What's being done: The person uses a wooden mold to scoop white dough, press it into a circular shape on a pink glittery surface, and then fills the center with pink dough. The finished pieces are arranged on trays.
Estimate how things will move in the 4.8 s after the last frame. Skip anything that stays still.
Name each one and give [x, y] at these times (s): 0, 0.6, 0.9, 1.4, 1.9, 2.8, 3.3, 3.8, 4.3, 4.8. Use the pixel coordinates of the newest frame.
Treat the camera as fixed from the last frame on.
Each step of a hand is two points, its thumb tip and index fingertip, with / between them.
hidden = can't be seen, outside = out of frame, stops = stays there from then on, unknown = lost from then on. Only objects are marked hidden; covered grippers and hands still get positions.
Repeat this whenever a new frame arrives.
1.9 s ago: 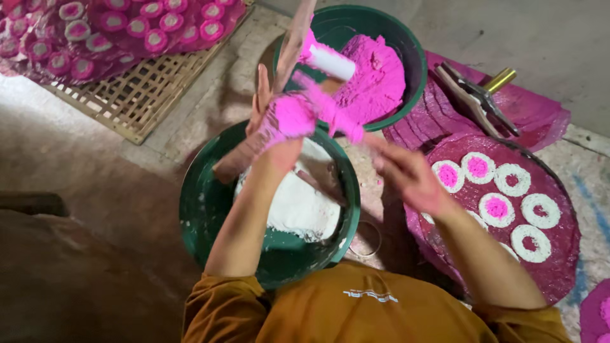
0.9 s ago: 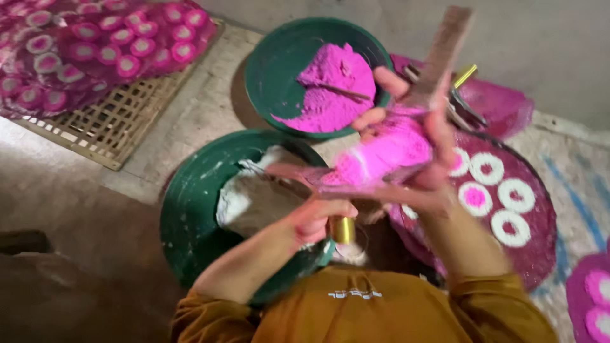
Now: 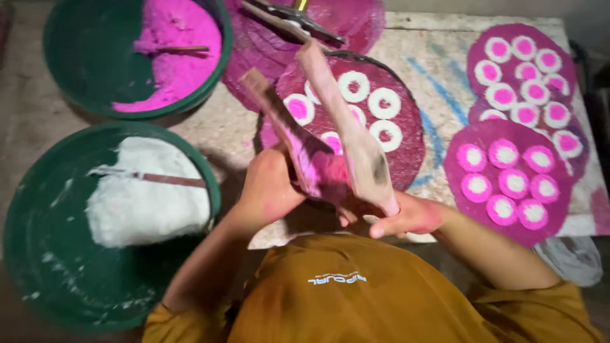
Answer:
wooden dough press with brass nozzle and pink dough: [338, 167] [449, 125] [364, 148] [348, 142] [332, 146] [365, 152] [394, 145] [399, 147] [404, 108] [386, 102]
dark pink mesh sheet with nine white-rimmed dough rounds: [348, 122] [328, 124] [316, 124] stops
round black basket tray stacked with pink mesh sheets: [341, 129] [326, 127] [316, 129] stops
left hand: [314, 183]/[306, 160] [256, 151]/[242, 124] [248, 86]/[251, 64] [241, 85]/[255, 68] [231, 91]/[243, 84] [286, 82]/[296, 85] [304, 67]/[319, 62] [329, 68]/[339, 71] [335, 14]/[347, 18] [324, 14]/[337, 20]
right hand: [377, 234]/[346, 211] [434, 182]/[418, 146] [398, 154]/[354, 166] [361, 120]/[350, 154] [340, 134]/[343, 167] [384, 145]/[376, 169] [418, 134]/[392, 161] [419, 133]/[415, 163] [429, 86]/[422, 120] [409, 86]/[406, 108]

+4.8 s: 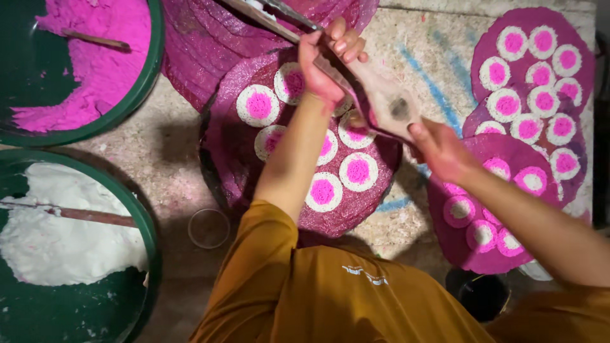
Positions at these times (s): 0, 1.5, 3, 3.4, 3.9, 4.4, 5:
wooden dough press with brass nozzle and pink dough: [383, 107] [406, 69] [406, 69] [406, 69] [406, 69] [420, 60] [492, 138]
dark pink mesh sheet with nine white-rimmed dough rounds: [313, 143] [312, 147] [422, 132] [486, 144] [492, 134] stops
thin white ring mold: [209, 229] [209, 229] [209, 229] [209, 229] [209, 229] [209, 229] [224, 206]
left hand: [317, 29]/[335, 39] [232, 161]/[227, 160] [421, 125]/[448, 99] [490, 112]/[509, 98] [354, 152]/[358, 130] [261, 260]/[248, 244] [241, 251]/[241, 246]
right hand: [418, 125]/[410, 140] [381, 139]/[387, 132] [557, 152]/[559, 149] outside [442, 116]/[475, 85] [430, 108]/[452, 94] [449, 189]/[482, 176]

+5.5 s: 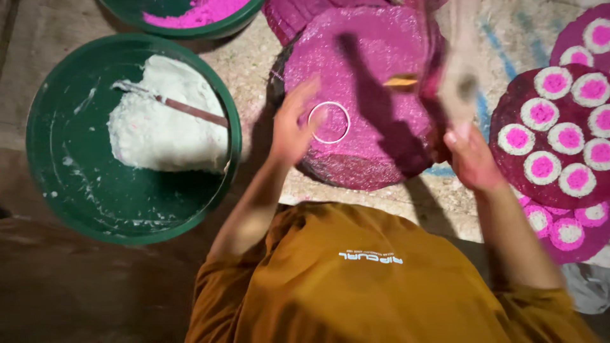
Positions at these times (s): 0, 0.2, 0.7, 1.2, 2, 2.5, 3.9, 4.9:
wooden dough press with brass nozzle and pink dough: [448, 86] [367, 123] [335, 101] [340, 94] [387, 74] [431, 91] [325, 243] outside
thin white ring mold: [329, 122] [329, 122] [329, 122] [329, 122] [329, 122] [328, 124] [332, 58] [332, 58]
left hand: [327, 112]/[316, 78] [262, 48]/[317, 26] [230, 61]/[259, 71] [242, 55]/[268, 65] [292, 52]/[309, 40] [328, 146]/[331, 93] [247, 255]/[257, 226] outside
right hand: [451, 135]/[437, 132] [411, 130]/[393, 161] [359, 102]/[376, 126] [359, 97]/[378, 113] [417, 78]/[425, 98] [461, 115]/[429, 123] [374, 265]/[384, 224] outside

